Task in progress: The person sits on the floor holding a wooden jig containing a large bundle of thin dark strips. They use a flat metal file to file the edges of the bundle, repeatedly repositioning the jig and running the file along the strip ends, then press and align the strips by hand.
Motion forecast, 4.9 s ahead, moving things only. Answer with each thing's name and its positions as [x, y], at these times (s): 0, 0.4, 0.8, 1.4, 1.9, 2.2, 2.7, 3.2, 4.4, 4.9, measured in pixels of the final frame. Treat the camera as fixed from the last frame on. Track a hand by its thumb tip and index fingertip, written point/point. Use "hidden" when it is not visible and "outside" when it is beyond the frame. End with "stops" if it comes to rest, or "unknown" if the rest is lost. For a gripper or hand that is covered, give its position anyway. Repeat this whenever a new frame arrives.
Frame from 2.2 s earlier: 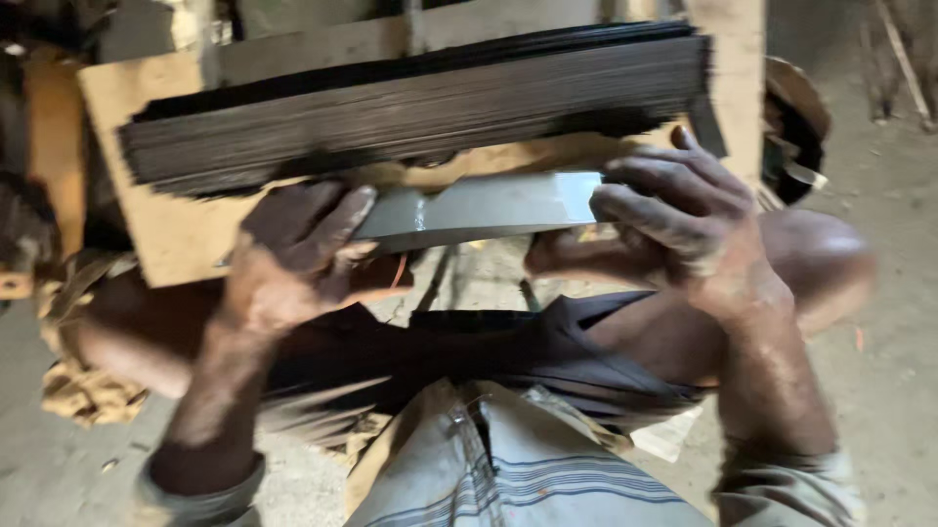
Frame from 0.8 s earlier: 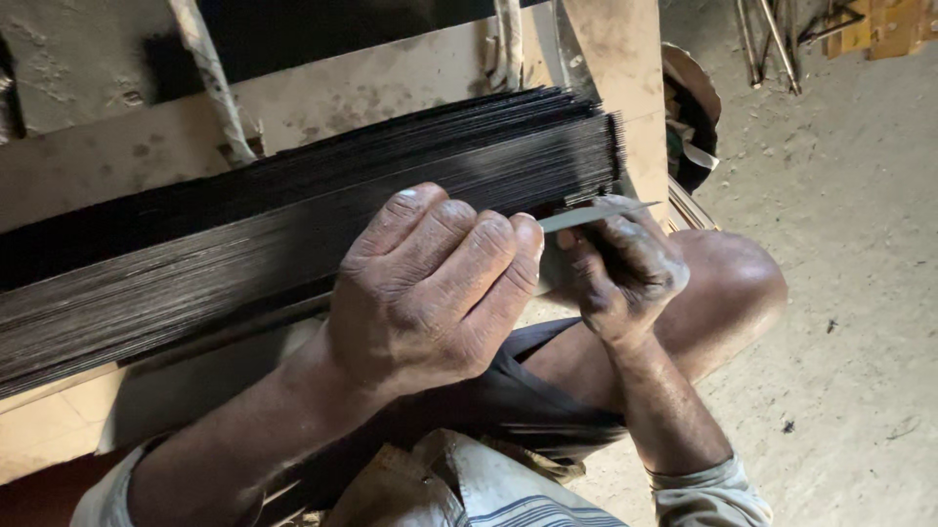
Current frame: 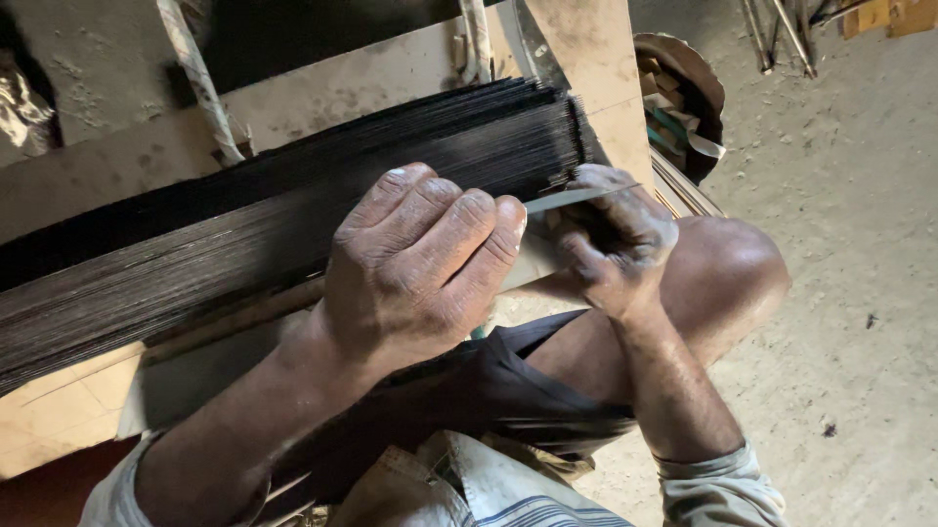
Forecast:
thin grey notched metal strip: [550, 202] [564, 202] [553, 223] [313, 307] [283, 296] [292, 279] [279, 290] [264, 285] hidden hidden
thin grey notched metal strip: hidden hidden hidden [392, 298] [392, 298] [392, 298] [392, 298] [392, 298] [342, 326] [243, 334]
left hand: [511, 225]/[514, 203] [519, 232]/[539, 205] [498, 265]/[506, 237] [203, 348]/[166, 365] [156, 332]/[147, 342] [172, 317]/[167, 329] [183, 358]/[168, 348] [172, 351]/[138, 358] [241, 441]/[227, 413] [85, 414]/[65, 404]
right hand: [575, 233]/[582, 194] [569, 221]/[571, 205] [617, 231]/[616, 209] [504, 243]/[490, 250] [483, 234]/[465, 232] [482, 231]/[461, 228] [479, 238]/[450, 241] [443, 253]/[436, 234] [357, 429]/[298, 385] [157, 466]/[112, 415]

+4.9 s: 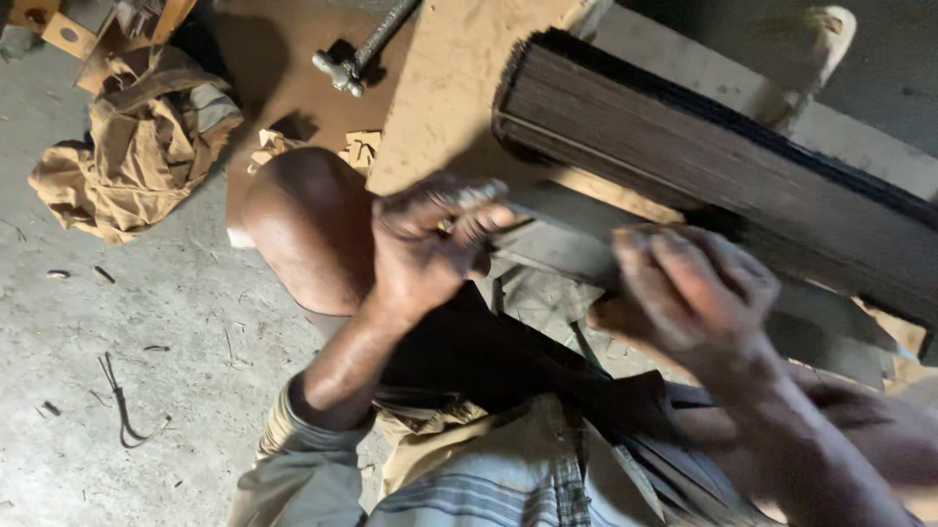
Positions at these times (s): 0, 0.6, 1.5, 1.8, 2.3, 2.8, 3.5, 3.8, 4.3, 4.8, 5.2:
thin grey notched metal strip: [579, 246] [573, 188] [539, 165] [617, 191] [634, 236] [616, 223] [607, 217] [630, 217] [618, 226] hidden hidden
left hand: [497, 217]/[493, 199] [502, 216]/[402, 102] [484, 182]/[420, 84] [462, 165]/[428, 94] [434, 144]/[421, 138] [461, 148]/[426, 120] [461, 143]/[414, 116] [496, 168]/[509, 158] [520, 184]/[526, 180] [540, 184]/[517, 178] [564, 279]/[583, 244]
right hand: [594, 304]/[630, 248] [559, 157]/[569, 141] [539, 148]/[534, 133] [638, 227]/[652, 211] [737, 278]/[816, 286] [717, 261]/[780, 263] [703, 255]/[740, 275] [687, 343]/[794, 279] [772, 311]/[777, 293] [708, 334]/[791, 297] [672, 352]/[703, 293]

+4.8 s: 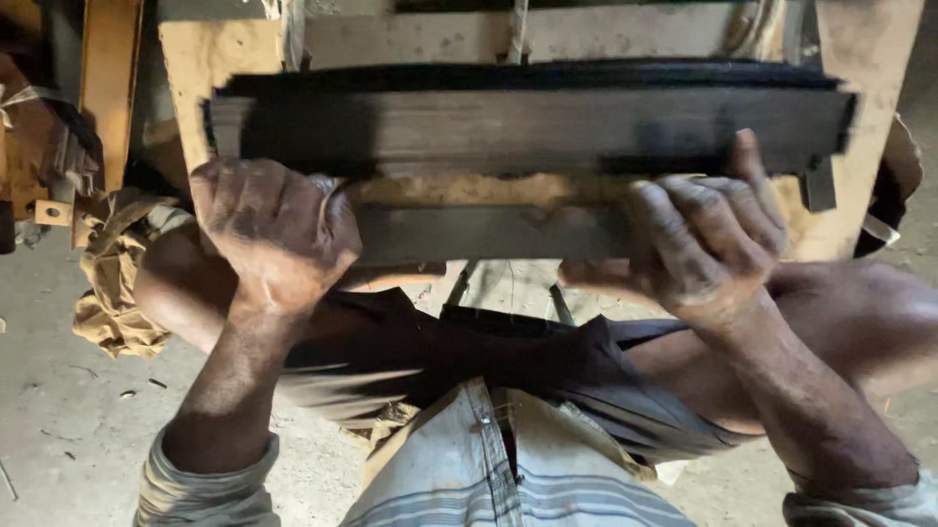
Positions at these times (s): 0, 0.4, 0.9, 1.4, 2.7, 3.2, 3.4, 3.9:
thin grey notched metal strip: [513, 234] [519, 232] [509, 241] [512, 263] [751, 185] [747, 186] [762, 193] [759, 188]
left hand: [345, 188]/[316, 193] [453, 259]/[449, 220] [458, 264]/[460, 219] [457, 280]/[460, 240] [744, 185]/[761, 167] [740, 187]/[762, 160] [768, 192]/[798, 167] [740, 200]/[778, 172]
right hand: [584, 265]/[646, 198] [568, 294]/[563, 227] [569, 297]/[556, 214] [566, 283]/[553, 243] [741, 223]/[774, 195] [751, 233]/[777, 203] [743, 232]/[771, 197] [732, 228]/[748, 201]

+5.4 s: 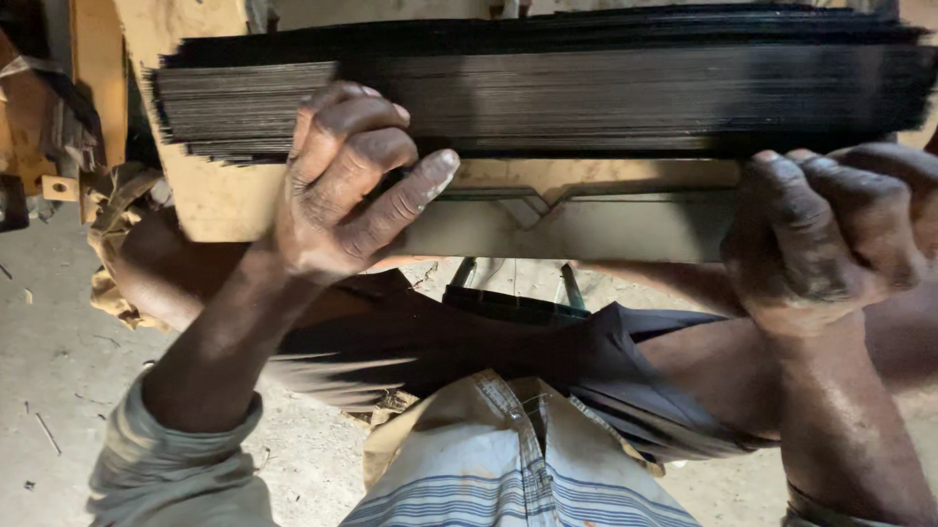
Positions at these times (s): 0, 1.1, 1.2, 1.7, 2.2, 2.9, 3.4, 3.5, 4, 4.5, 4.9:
thin grey notched metal strip: [557, 234] [520, 218] [522, 218] [502, 234] [429, 203] [319, 116] [288, 119] [286, 116] [254, 115] [402, 153] [449, 178]
left hand: [442, 183]/[447, 170] [429, 247]/[423, 181] [434, 248]/[427, 185] [397, 281]/[382, 231] [301, 205]/[287, 198] [331, 240]/[298, 218] [312, 258]/[286, 226] [305, 254]/[279, 219] [253, 199]/[202, 150] [224, 175]/[208, 164] [182, 188]/[176, 175]
right hand: [774, 175]/[753, 172] [576, 273]/[584, 210] [565, 285]/[583, 208] [567, 270]/[581, 229] [522, 176]/[497, 178] [322, 129]/[315, 118] [257, 118]/[243, 101] [261, 115]/[247, 102] [254, 122]/[232, 105] [560, 160]/[574, 151] [521, 254]/[580, 174]

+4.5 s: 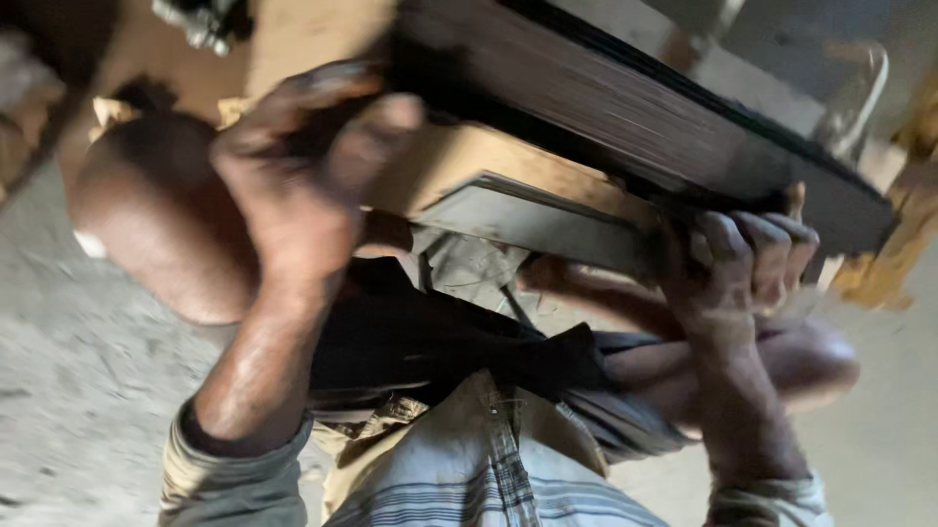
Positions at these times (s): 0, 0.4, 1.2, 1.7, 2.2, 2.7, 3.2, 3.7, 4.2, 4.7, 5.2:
thin grey notched metal strip: [557, 164] [598, 201] [585, 188] [616, 190] [594, 190] hidden hidden hidden hidden hidden hidden
thin grey notched metal strip: [550, 231] [550, 231] [550, 231] [550, 231] [550, 231] [550, 231] [567, 241] [548, 240] [613, 251] [706, 266] [755, 248]
left hand: [390, 125]/[365, 104] [314, 118]/[310, 99] [354, 111]/[313, 80] [388, 128]/[408, 118] [437, 160]/[445, 141] [459, 145]/[454, 131] [518, 260]/[552, 201] [531, 264]/[557, 213] [501, 235]/[549, 206] [695, 275]/[727, 268] [791, 262]/[824, 260]
right hand: [660, 210]/[697, 210] [632, 279]/[706, 229] [637, 219]/[665, 216] [644, 278]/[706, 227] [640, 289]/[697, 245] [647, 287]/[719, 247] [618, 301]/[633, 258] [599, 297]/[605, 234] [699, 331]/[742, 301] [751, 292]/[775, 295] [748, 291]/[807, 271]

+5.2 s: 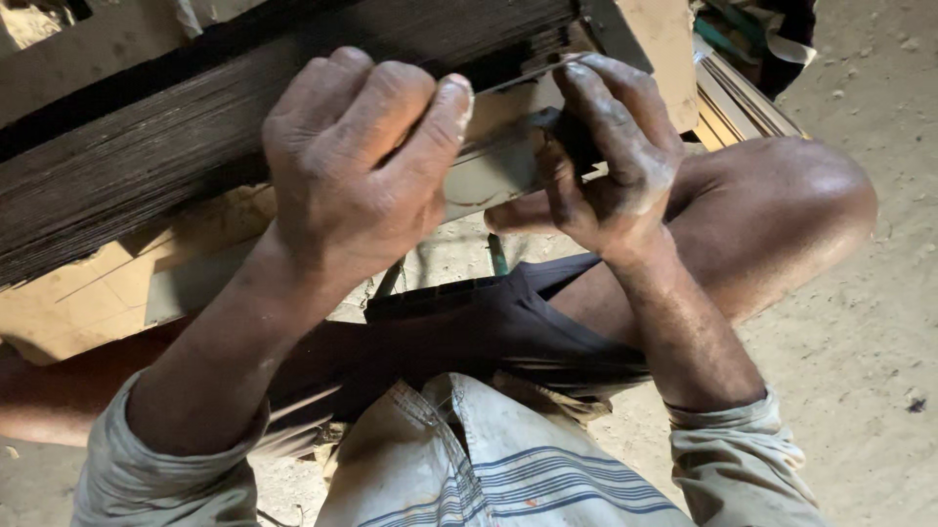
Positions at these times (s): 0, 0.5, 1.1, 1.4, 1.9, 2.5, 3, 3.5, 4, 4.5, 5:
thin grey notched metal strip: [506, 83] [510, 79] [543, 86] [517, 98] [285, 200] [223, 187] [227, 180] [217, 174] [183, 178] [216, 160] [219, 164]
left hand: [443, 114]/[461, 84] [460, 104]/[481, 77] [473, 92]/[489, 81] [491, 88]/[481, 88] [243, 209]/[222, 215] [202, 206]/[181, 211] [212, 217]/[170, 217] [195, 207]/[192, 206] [197, 212]/[198, 204] [197, 217]/[196, 222] [270, 268]/[188, 201]
right hand: [549, 138]/[573, 65] [555, 142]/[572, 67] [511, 199]/[567, 108] [629, 134]/[610, 72] [541, 101]/[510, 88] [531, 109]/[501, 98] [537, 115]/[505, 108] [545, 112]/[512, 105] [524, 97]/[502, 103] [505, 118]/[513, 93] [481, 125]/[476, 84]

